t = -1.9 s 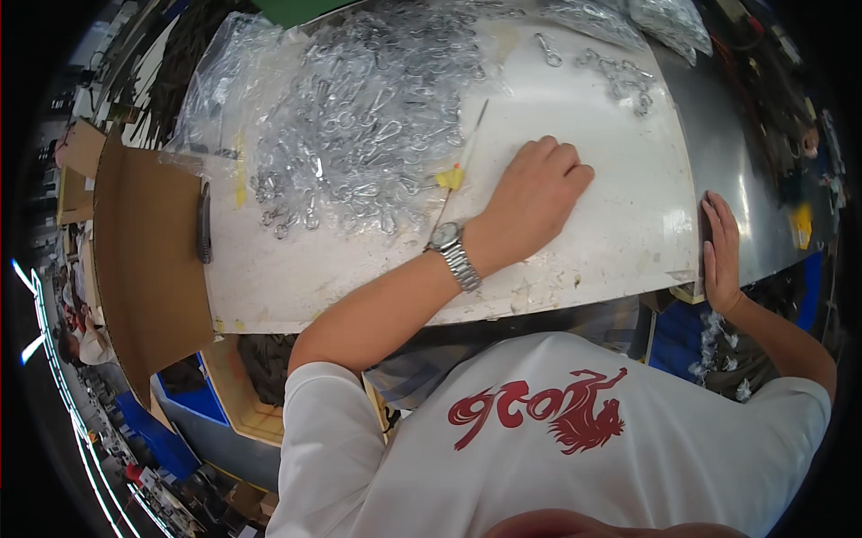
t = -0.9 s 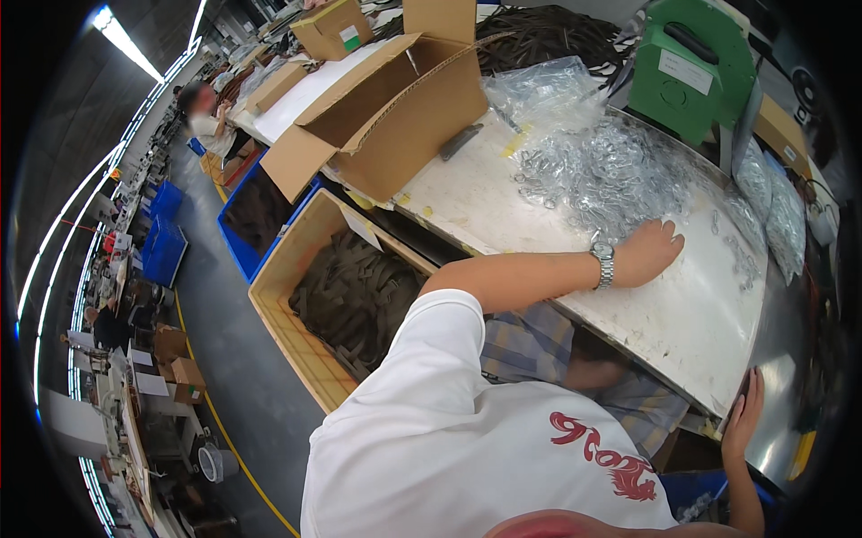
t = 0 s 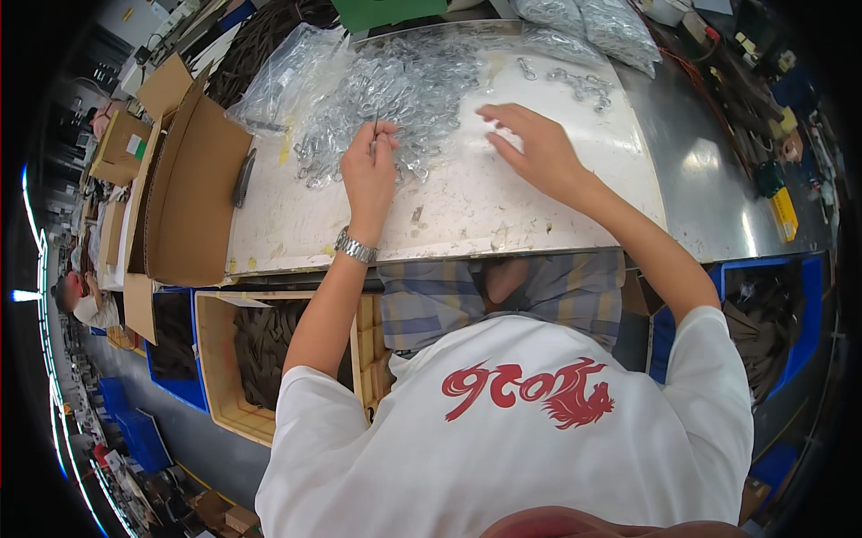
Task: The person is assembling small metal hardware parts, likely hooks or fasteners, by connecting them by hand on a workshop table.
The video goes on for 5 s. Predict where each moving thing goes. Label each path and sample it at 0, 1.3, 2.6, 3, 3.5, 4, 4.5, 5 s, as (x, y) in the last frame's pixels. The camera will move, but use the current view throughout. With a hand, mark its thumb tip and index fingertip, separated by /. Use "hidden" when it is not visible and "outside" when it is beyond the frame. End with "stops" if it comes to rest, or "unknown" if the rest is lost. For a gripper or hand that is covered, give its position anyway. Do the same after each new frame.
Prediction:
thin metal pick with yellow tape: (374, 134) (388, 123) (440, 114) (451, 119) (455, 117) (462, 113) (469, 109) (474, 102)
metal swivel snap hook: hidden (452, 112) (481, 121) (485, 128) (482, 131) (491, 132) (499, 133) (510, 129)
small clear plastic sleeve: hidden (449, 112) (484, 121) (481, 127) (481, 129) hidden hidden hidden
left hand: (387, 138)/(396, 130) (394, 118)/(395, 111) (462, 114)/(459, 131) (472, 119)/(463, 141) (477, 122)/(469, 138) (492, 125)/(479, 133) (479, 116)/(475, 121) (488, 108)/(482, 114)
right hand: (490, 138)/(484, 112) (462, 90)/(458, 100) (497, 103)/(484, 99) (490, 119)/(485, 127) (488, 126)/(487, 133) (497, 138)/(494, 137) (493, 135)/(490, 141) (504, 116)/(502, 134)

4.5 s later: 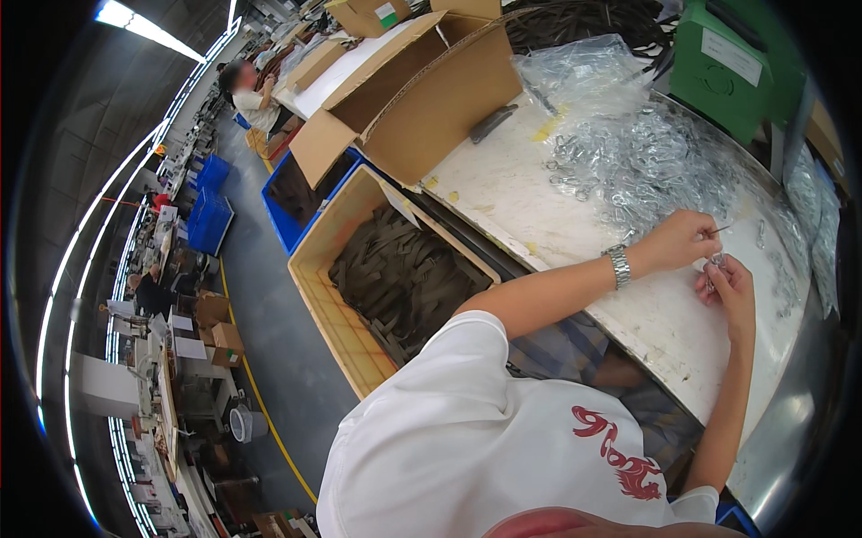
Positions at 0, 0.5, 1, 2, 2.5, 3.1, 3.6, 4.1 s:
thin metal pick with yellow tape: (713, 233) (720, 232) (732, 255) (709, 237) (706, 240) (702, 230) stops
metal swivel snap hook: (714, 266) (723, 272) (722, 264) (721, 248) (716, 249) (711, 235) (709, 246) (716, 249)
left hand: (714, 243)/(707, 244) (724, 244)/(716, 243) (727, 270)/(723, 273) (717, 258)/(718, 266) (714, 257)/(713, 266) (711, 251)/(711, 254) (713, 245)/(720, 251) (713, 247)/(722, 222)
right hand: (709, 264)/(703, 266) (727, 258)/(715, 270) (743, 251)/(726, 240) (739, 246)/(721, 239) (730, 244)/(713, 243) (745, 247)/(728, 240) (742, 247)/(725, 241) (741, 245)/(721, 239)

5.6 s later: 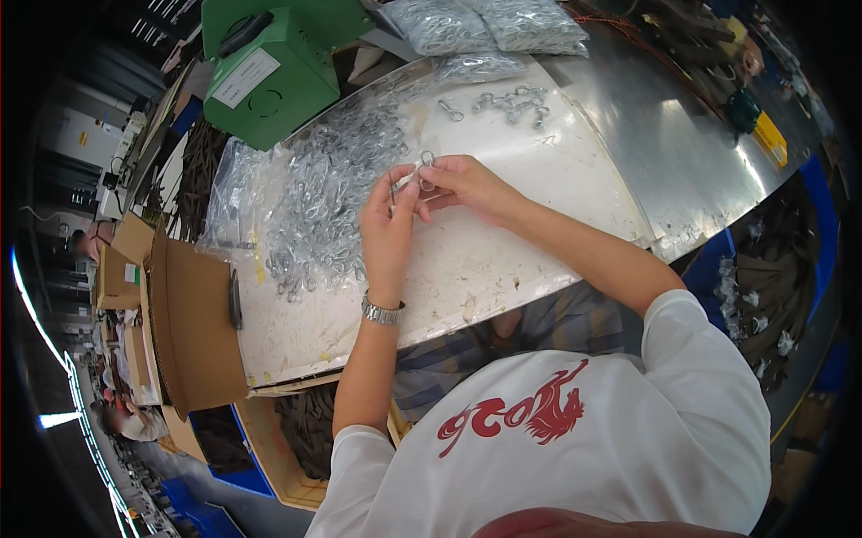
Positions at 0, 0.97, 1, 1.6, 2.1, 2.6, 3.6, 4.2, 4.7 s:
thin metal pick with yellow tape: (392, 195) (380, 196) (381, 195) (381, 192) (411, 216) (407, 190) (343, 193) (386, 171) (378, 181)
metal swivel snap hook: (415, 171) (413, 202) (414, 202) (408, 195) (417, 193) (433, 157) hidden hidden hidden
small clear plastic sleeve: hidden (420, 205) (421, 204) (420, 198) (418, 193) (440, 162) hidden hidden hidden
metal swivel snap hook: hidden hidden hidden hidden hidden hidden (402, 156) (426, 161) (417, 169)
small clear plastic sleeve: hidden hidden hidden hidden hidden hidden (399, 157) (422, 162) (419, 164)
left hand: (412, 188)/(410, 170) (403, 188)/(407, 190) (404, 189)/(407, 192) (400, 192)/(405, 186) (414, 202)/(431, 186) (406, 194)/(411, 183) (352, 183)/(363, 178) (403, 164)/(407, 181) (398, 171)/(403, 181)
right hand: (420, 170)/(409, 185) (421, 197)/(427, 213) (421, 196)/(426, 213) (419, 193)/(430, 208) (419, 190)/(430, 206) (443, 163)/(445, 170) (395, 145)/(399, 156) (430, 142)/(432, 159) (426, 143)/(430, 154)

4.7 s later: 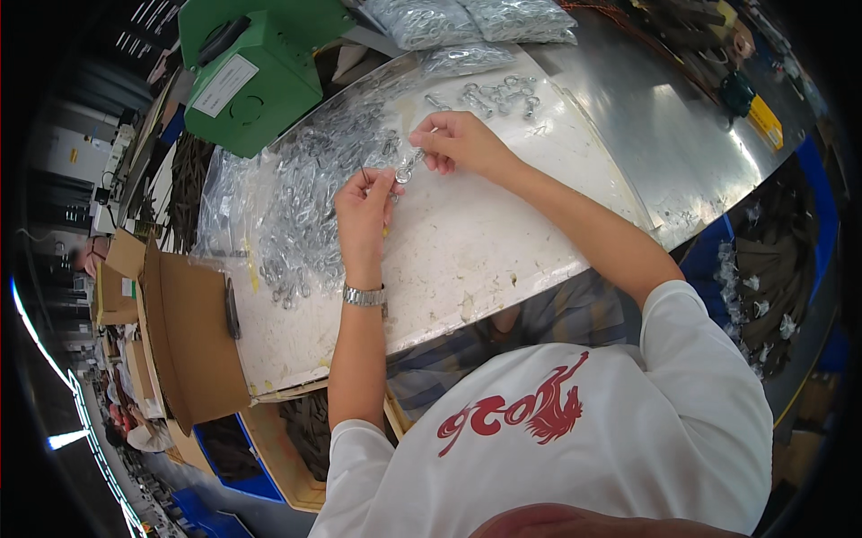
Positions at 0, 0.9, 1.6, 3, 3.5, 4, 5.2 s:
thin metal pick with yellow tape: (368, 182) (373, 178) (390, 189) (398, 186) (400, 186) (380, 181) (371, 182)
metal swivel snap hook: (407, 167) (407, 172) (416, 182) (421, 163) (420, 172) (417, 172) (407, 162)
small clear plastic sleeve: (409, 161) (409, 165) (421, 179) (421, 150) (421, 158) (424, 153) (419, 147)
left hand: (388, 170)/(393, 180) (396, 168)/(401, 167) (404, 178)/(404, 194) (424, 175)/(425, 162) (427, 180)/(431, 181) (407, 173)/(413, 167) (398, 172)/(399, 158)
right hand: (415, 140)/(420, 150) (410, 146)/(414, 155) (430, 186)/(423, 179) (420, 127)/(394, 147) (426, 138)/(410, 148) stops

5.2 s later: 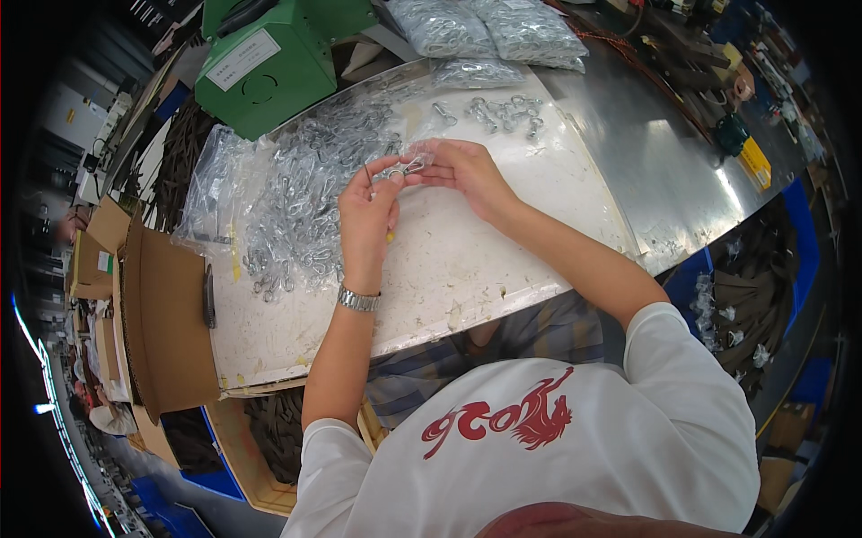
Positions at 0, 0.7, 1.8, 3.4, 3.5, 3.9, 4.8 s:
thin metal pick with yellow tape: (370, 182) (373, 179) (384, 179) hidden hidden (383, 162) (325, 186)
metal swivel snap hook: (408, 167) (402, 164) (414, 169) hidden hidden (424, 186) (414, 174)
small clear plastic sleeve: (422, 153) (417, 158) (431, 157) hidden hidden (428, 186) (414, 174)
left hand: (399, 175)/(401, 162) (399, 173)/(396, 159) (411, 176)/(412, 160) (400, 171)/(408, 168) (408, 168)/(414, 169) (412, 169)/(412, 168) (348, 167)/(357, 159)
right hand: (436, 142)/(414, 149) (434, 147)/(417, 150) (436, 144)/(427, 150) (415, 167)/(406, 177) (423, 167)/(413, 177) (424, 165)/(419, 182) (415, 169)/(420, 185)

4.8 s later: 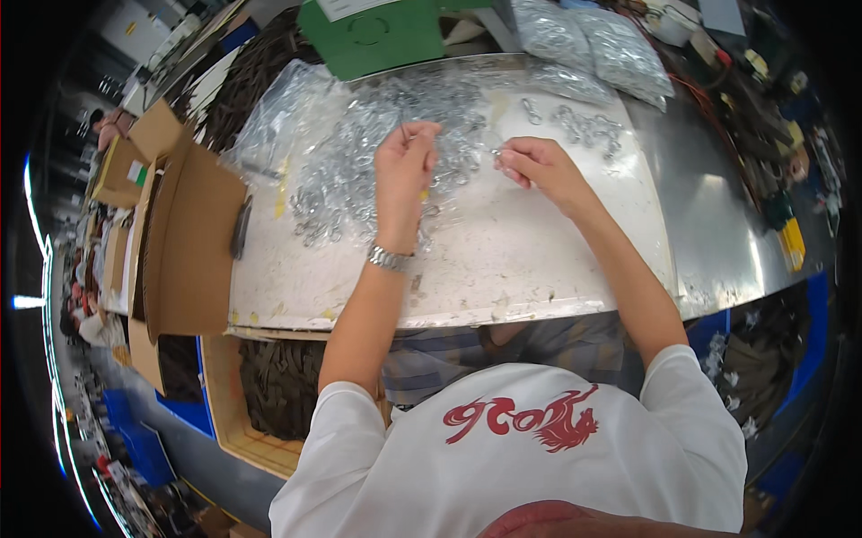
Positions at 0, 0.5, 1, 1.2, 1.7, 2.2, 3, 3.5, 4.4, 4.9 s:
thin metal pick with yellow tape: (409, 145) (494, 162) (491, 150) (496, 159) (452, 149) (434, 131) (458, 150) (432, 140) (480, 147) (477, 155)
metal swivel snap hook: hidden hidden hidden hidden hidden hidden (497, 171) (486, 155) stops
small clear plastic sleeve: hidden hidden hidden hidden hidden hidden (492, 167) (481, 153) (496, 150) (516, 138)
left hand: (439, 134)/(448, 129) (493, 174)/(510, 154) (486, 163)/(495, 142) (490, 170)/(502, 150) (471, 150)/(479, 142) (443, 130)/(457, 131) (474, 150)/(468, 161) (452, 137)/(461, 152) (502, 166)/(500, 146) (501, 169)/(505, 164)
right hand: (502, 155)/(501, 172) (502, 167)/(498, 180) (504, 158)/(502, 172) (505, 160)/(503, 174) (566, 113)/(546, 112) (464, 166)/(485, 151) (501, 164)/(493, 179) (498, 174)/(491, 185) (508, 138)/(485, 146) (537, 120)/(506, 126)

